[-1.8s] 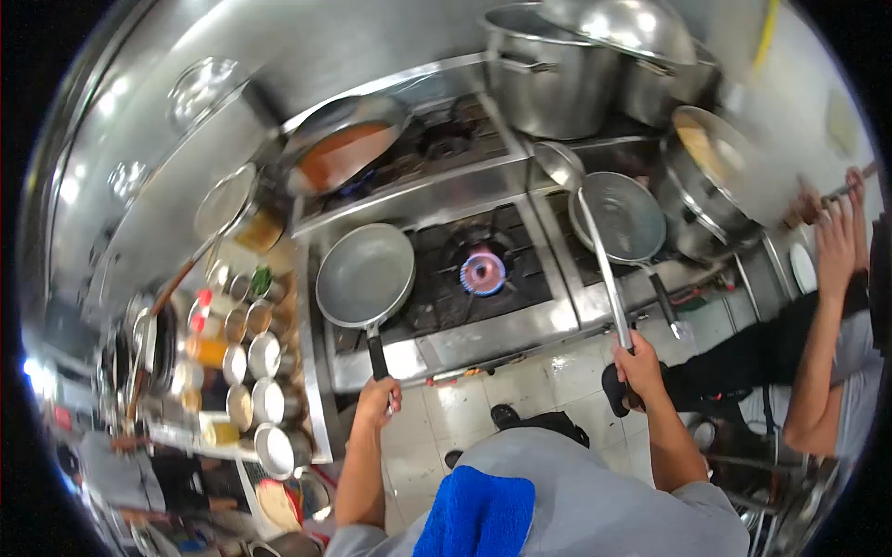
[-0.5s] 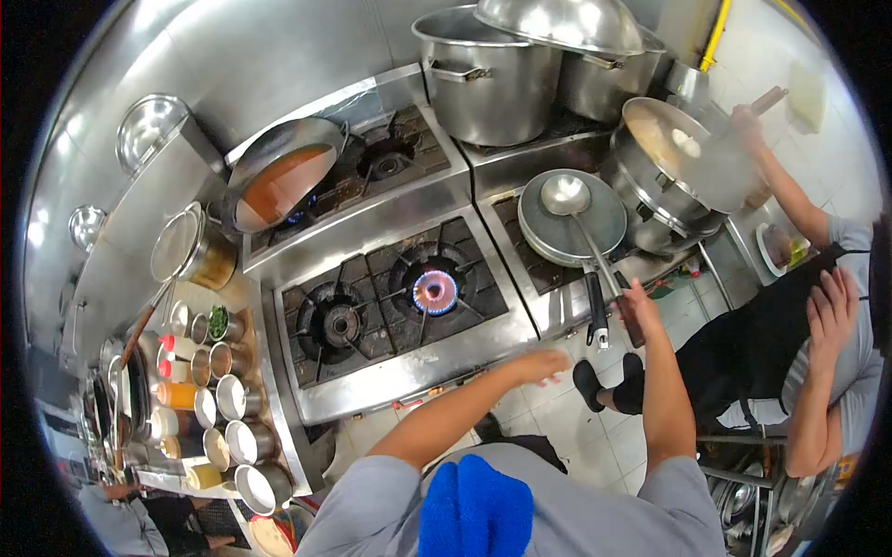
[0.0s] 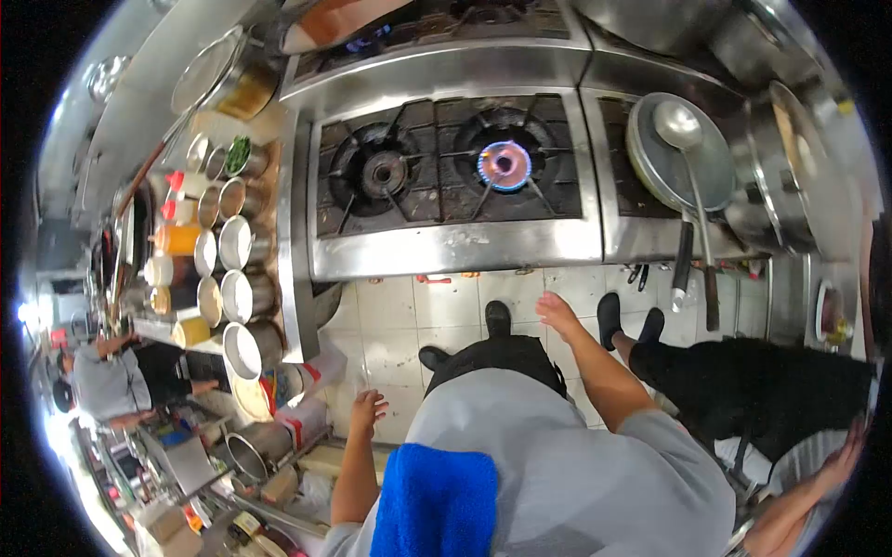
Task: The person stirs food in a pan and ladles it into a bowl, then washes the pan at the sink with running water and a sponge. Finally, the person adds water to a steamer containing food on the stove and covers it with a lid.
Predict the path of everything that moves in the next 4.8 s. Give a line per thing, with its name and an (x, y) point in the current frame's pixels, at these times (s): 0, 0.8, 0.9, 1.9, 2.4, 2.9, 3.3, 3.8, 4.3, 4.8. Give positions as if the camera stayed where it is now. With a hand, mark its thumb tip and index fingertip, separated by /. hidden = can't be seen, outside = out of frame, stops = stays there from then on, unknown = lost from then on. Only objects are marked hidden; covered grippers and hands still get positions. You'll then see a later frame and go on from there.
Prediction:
left hand: (374, 393)/(378, 393) (395, 473)/(400, 473) (380, 467)/(385, 466) (409, 484)/(413, 483) (412, 443)/(417, 444) (401, 438)/(411, 439) (419, 470)/(422, 473) (331, 527)/(325, 526) (322, 538)/(316, 543) (322, 539)/(315, 543)
right hand: (539, 305)/(541, 296) (473, 274)/(466, 274) (474, 270)/(467, 272) (474, 267)/(465, 274) (486, 352)/(499, 353) (493, 347)/(505, 351) (453, 383)/(458, 379) (412, 377)/(415, 371) (413, 384)/(414, 376) (414, 423)/(422, 415)

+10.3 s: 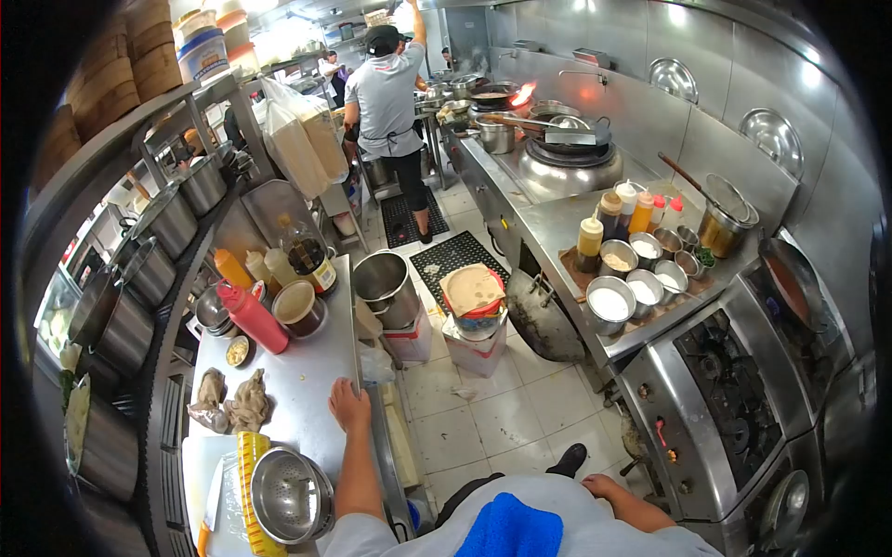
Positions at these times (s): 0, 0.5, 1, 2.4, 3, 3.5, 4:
right hand: (579, 485)/(581, 487) (575, 480)/(578, 486) (519, 517)/(491, 522) (743, 483)/(560, 533) (670, 472)/(428, 521) (704, 531)/(516, 499) outside

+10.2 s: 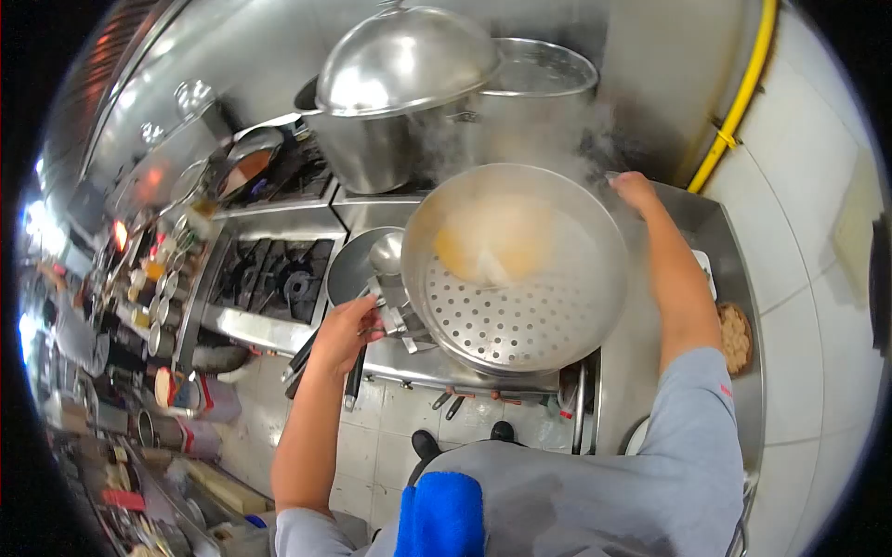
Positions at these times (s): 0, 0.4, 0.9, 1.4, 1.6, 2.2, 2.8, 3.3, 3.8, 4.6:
perforated steel steamer tray: (514, 267) (515, 269) (522, 261) (547, 249) (531, 256) (515, 266) stops
steel saucepan with grey handle: (645, 553) (645, 553) (645, 553) (645, 553) (645, 553) (645, 553) (645, 553) (645, 553) (651, 555) outside
left hand: (371, 298)/(378, 307) (371, 292)/(378, 304) (368, 276)/(374, 288) (381, 256)/(383, 279) (376, 268)/(377, 290) (370, 297)/(370, 303) (416, 443)/(411, 440) (431, 444)/(422, 445) (412, 442)/(405, 445) (416, 439)/(411, 443)
right hand: (609, 182)/(618, 187) (609, 183)/(609, 189) (622, 177)/(628, 175) (659, 168)/(657, 168) (644, 173)/(643, 176) (621, 183)/(627, 194) (626, 478)/(614, 470) outside (631, 550)/(626, 553) outside

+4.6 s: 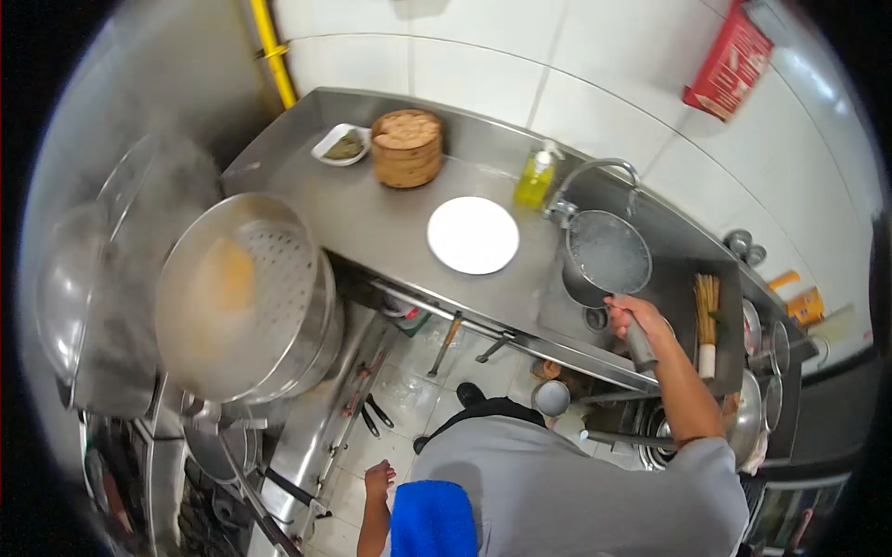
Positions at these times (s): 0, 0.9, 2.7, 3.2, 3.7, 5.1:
steel saucepan with grey handle: (608, 256) (295, 203) (234, 270) (304, 190) (589, 213) hidden
left hand: (385, 461)/(390, 467) (411, 517)/(419, 519) (440, 524)/(447, 523) (429, 506)/(438, 509) (391, 480)/(394, 485) (249, 502)/(257, 488)
right hand: (617, 300)/(608, 300) (356, 226)/(355, 231) (304, 279)/(285, 236) (388, 225)/(386, 221) (605, 285)/(607, 291) (289, 203)/(301, 202)

